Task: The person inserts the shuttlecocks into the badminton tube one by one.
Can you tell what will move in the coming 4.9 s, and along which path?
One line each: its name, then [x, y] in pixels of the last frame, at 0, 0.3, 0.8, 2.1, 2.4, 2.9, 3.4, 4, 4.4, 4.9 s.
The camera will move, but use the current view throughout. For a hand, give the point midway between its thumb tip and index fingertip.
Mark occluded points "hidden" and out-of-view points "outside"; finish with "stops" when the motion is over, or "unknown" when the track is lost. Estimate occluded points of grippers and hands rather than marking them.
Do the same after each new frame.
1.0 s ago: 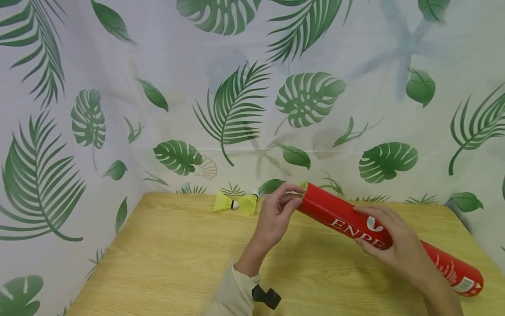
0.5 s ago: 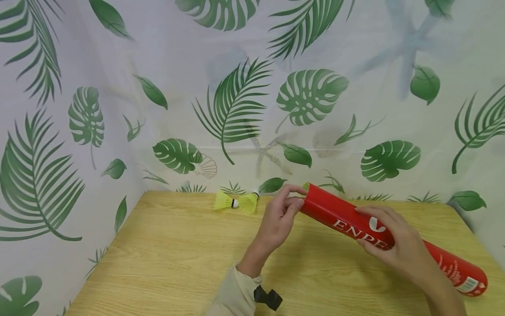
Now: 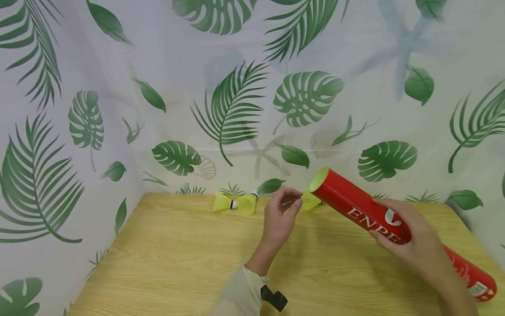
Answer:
red badminton tube: [402, 235] [417, 235] [420, 234] [414, 235] [413, 235] [408, 235] [402, 236] [382, 236] [375, 238] [365, 235]
yellow shuttlecock: [311, 201] [311, 201] [313, 200] [299, 209] [291, 206] [284, 198] [278, 192] [272, 186] [270, 186] [273, 191]
left hand: [305, 194] [314, 200] [316, 198] [295, 202] [287, 199] [280, 191] [274, 186] [267, 183] [266, 182] [274, 187]
right hand: [371, 213] [386, 211] [391, 211] [382, 211] [379, 211] [374, 213] [367, 214] [350, 215] [343, 217] [334, 217]

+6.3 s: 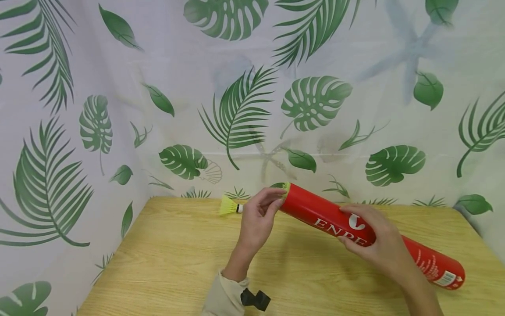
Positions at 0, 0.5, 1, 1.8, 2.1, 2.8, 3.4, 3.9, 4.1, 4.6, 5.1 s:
red badminton tube: [372, 236] [376, 236] [379, 234] [384, 233] [383, 233] [385, 235] [384, 235] [379, 234] [373, 234] stops
yellow shuttlecock: [257, 207] [257, 207] [257, 207] [257, 207] [262, 206] [265, 201] [263, 187] [269, 186] [278, 189] [290, 194] [291, 195]
left hand: [291, 193] [292, 195] [269, 189] [264, 199] [264, 200] [261, 194] [254, 183] [256, 181] [262, 184] [281, 191] [285, 193]
right hand: [340, 218] [342, 218] [350, 214] [356, 213] [356, 214] [356, 214] [354, 214] [351, 215] [347, 216] [343, 217] [340, 219]

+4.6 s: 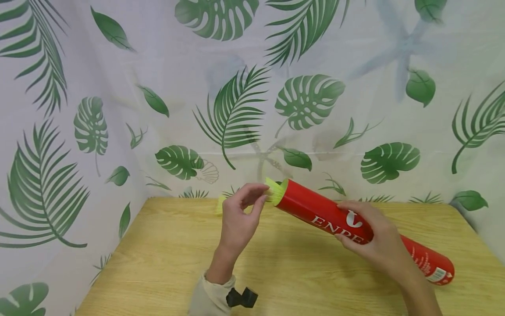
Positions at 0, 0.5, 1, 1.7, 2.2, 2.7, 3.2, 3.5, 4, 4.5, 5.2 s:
yellow shuttlecock: [220, 206] [220, 206] [220, 206] [220, 206] [220, 206] [220, 206] [220, 206] [220, 206] [228, 208] [230, 207] [232, 190]
left hand: [275, 190] [280, 192] [284, 194] [288, 196] [289, 195] [277, 192] [241, 187] [232, 193] [233, 202] [234, 199] [238, 185]

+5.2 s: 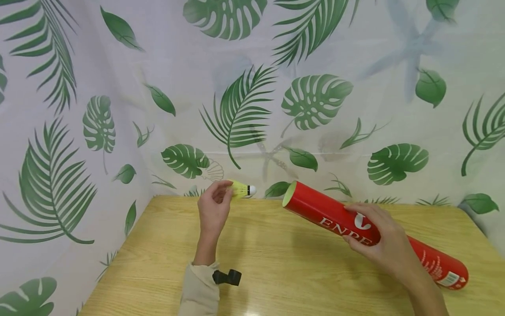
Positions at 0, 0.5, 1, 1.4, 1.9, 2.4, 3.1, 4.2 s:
red badminton tube: [376, 235] [375, 235] [375, 235] [375, 234] [371, 235] [368, 237] [373, 236] [357, 254]
yellow shuttlecock: [241, 190] [257, 188] [274, 192] [285, 194] [285, 195] [283, 192] hidden hidden
left hand: [243, 184] [254, 183] [270, 187] [281, 191] [286, 194] [289, 196] [293, 199] [260, 201]
right hand: [344, 217] [344, 216] [345, 216] [345, 216] [340, 218] [339, 218] [341, 219] [317, 231]

